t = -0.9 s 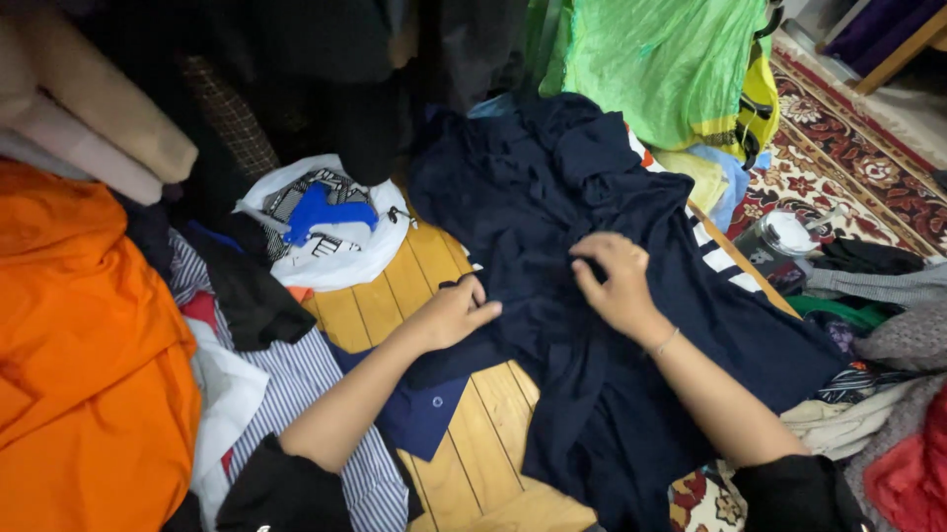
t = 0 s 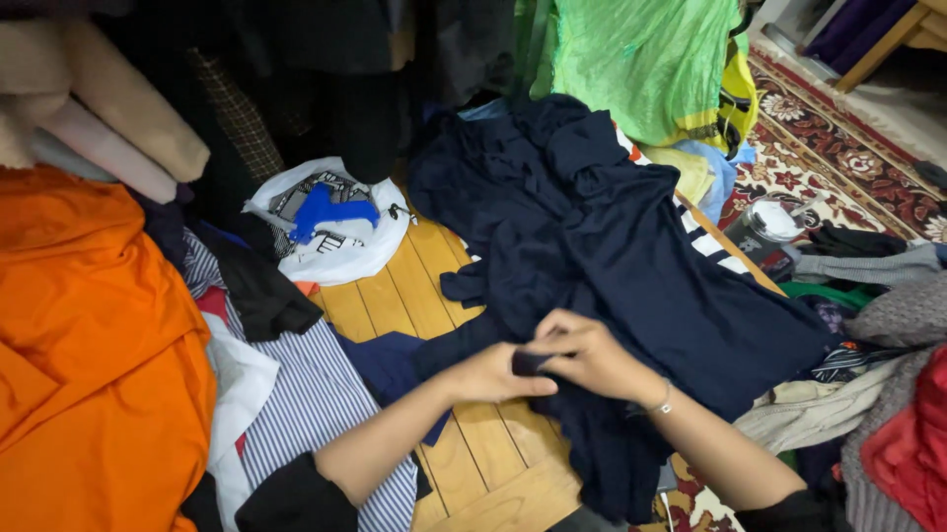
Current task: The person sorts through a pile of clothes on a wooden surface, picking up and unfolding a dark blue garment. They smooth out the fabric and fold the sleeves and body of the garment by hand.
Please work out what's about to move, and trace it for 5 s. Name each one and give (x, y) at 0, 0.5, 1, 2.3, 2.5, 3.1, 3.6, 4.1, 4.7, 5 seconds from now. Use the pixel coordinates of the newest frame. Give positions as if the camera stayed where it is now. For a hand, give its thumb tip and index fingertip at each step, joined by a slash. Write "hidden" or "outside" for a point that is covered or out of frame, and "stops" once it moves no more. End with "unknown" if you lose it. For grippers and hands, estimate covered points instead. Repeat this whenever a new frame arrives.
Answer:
dark navy garment: (607, 281) (590, 287) (630, 295) (617, 275) (619, 272) (622, 273) (613, 266) (609, 268) (597, 257) (607, 268)
left hand: (549, 388)/(553, 369) (524, 400)/(538, 376) (799, 525)/(715, 518) (517, 268)/(518, 284) (518, 267)/(522, 284) (504, 215)/(478, 184) (477, 247)/(482, 250) (404, 204)/(409, 194) (432, 166)/(438, 147) (458, 176)/(461, 153)
right hand: (531, 366)/(522, 351) (654, 307)/(656, 294) (767, 263)/(773, 285) (561, 275)/(562, 280) (605, 270)/(591, 278) (588, 279)/(579, 286) (581, 275)/(575, 284) (497, 324)/(478, 313) (680, 264)/(657, 251) (704, 315)/(702, 289)

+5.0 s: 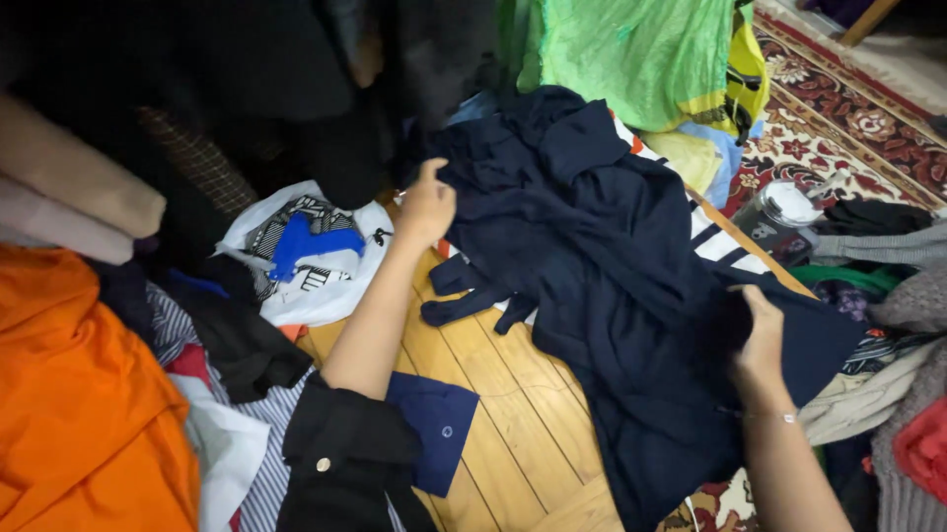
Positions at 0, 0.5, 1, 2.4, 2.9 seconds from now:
dark navy garment: (614, 281) (614, 277) (594, 270) (610, 275) (602, 278)
left hand: (444, 189)/(445, 163) (422, 196)/(429, 191) (507, 176)/(515, 163) (644, 180)/(657, 136) (571, 260)/(573, 245)
right hand: (725, 328)/(721, 299) (662, 233)/(689, 202) (600, 159)/(603, 147) (659, 116)/(649, 102) (573, 192)/(575, 179)

